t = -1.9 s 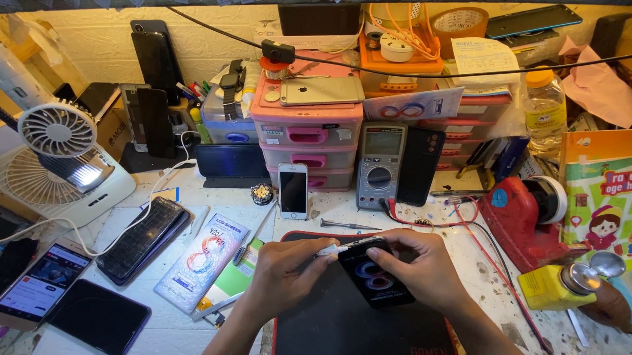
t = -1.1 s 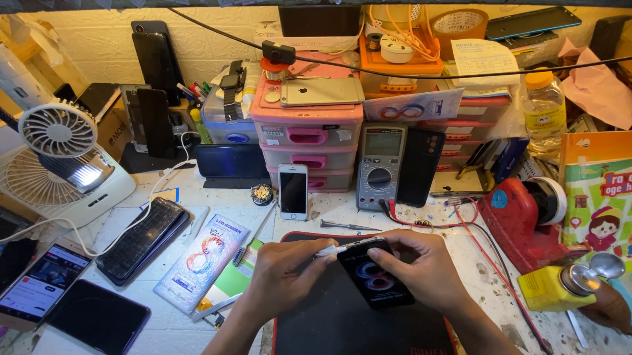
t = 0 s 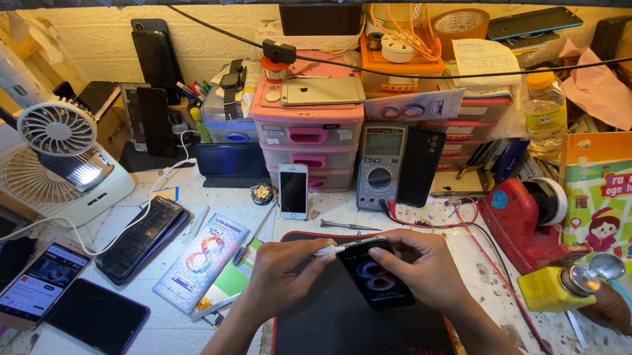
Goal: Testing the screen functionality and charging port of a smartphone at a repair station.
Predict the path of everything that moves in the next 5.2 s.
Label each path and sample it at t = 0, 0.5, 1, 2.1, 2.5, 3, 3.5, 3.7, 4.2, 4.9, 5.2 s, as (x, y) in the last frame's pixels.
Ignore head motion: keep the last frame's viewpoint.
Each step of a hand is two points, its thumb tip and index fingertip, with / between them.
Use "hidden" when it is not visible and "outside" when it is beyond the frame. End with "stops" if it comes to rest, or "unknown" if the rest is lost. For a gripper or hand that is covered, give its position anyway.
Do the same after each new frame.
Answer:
small white glue tube: (325, 250) (324, 251) (324, 251) (323, 250) (322, 249) (320, 250) (320, 249) (320, 249) (320, 250) (320, 256) (293, 227)
left hand: (329, 258)/(331, 241) (328, 257)/(330, 242) (328, 258)/(329, 241) (326, 256)/(328, 241) (325, 257)/(327, 241) (323, 257)/(326, 242) (322, 257)/(326, 242) (322, 258)/(325, 242) (322, 258)/(325, 244) (324, 263)/(325, 251) (300, 235)/(297, 220)

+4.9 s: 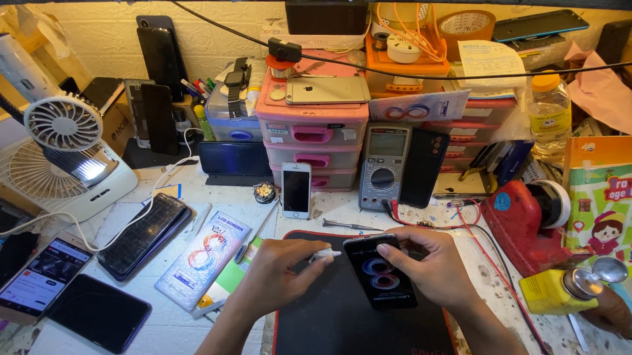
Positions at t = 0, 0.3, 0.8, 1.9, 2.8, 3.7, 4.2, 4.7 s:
small white glue tube: (324, 254) (297, 226) (324, 247) (325, 251) (325, 251) (286, 209) (327, 250) (330, 256)
left hand: (328, 262)/(328, 250) (305, 234)/(301, 218) (329, 254)/(332, 238) (329, 259)/(334, 245) (328, 258)/(330, 247) (287, 219)/(287, 201) (328, 252)/(328, 250) (327, 257)/(317, 261)
right hand: (385, 250)/(377, 240) (383, 251)/(377, 241) (376, 257)/(369, 246) (371, 259)/(366, 247) (372, 260)/(366, 249) (379, 257)/(374, 244) (391, 251)/(386, 239) (395, 247)/(392, 236)

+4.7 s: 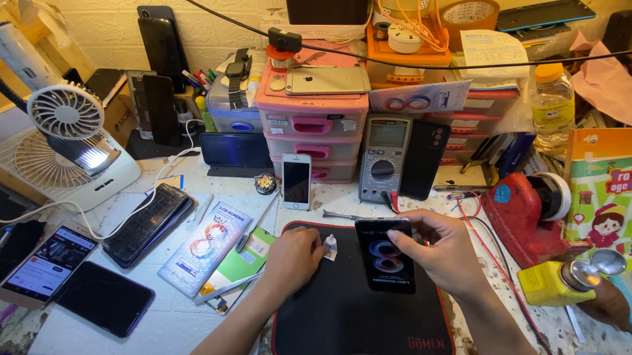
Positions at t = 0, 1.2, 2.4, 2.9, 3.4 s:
black smartphone with printed screen film: (386, 255) (346, 258) (346, 264) (343, 271) (344, 273)
left hand: (327, 247)/(318, 251) (343, 239)/(350, 218) (347, 249)/(353, 238) (344, 244)/(356, 235) (346, 252)/(357, 233)
right hand: (394, 237)/(390, 226) (381, 240)/(363, 215) (374, 246)/(364, 223) (367, 248)/(363, 217) (365, 254)/(363, 219)

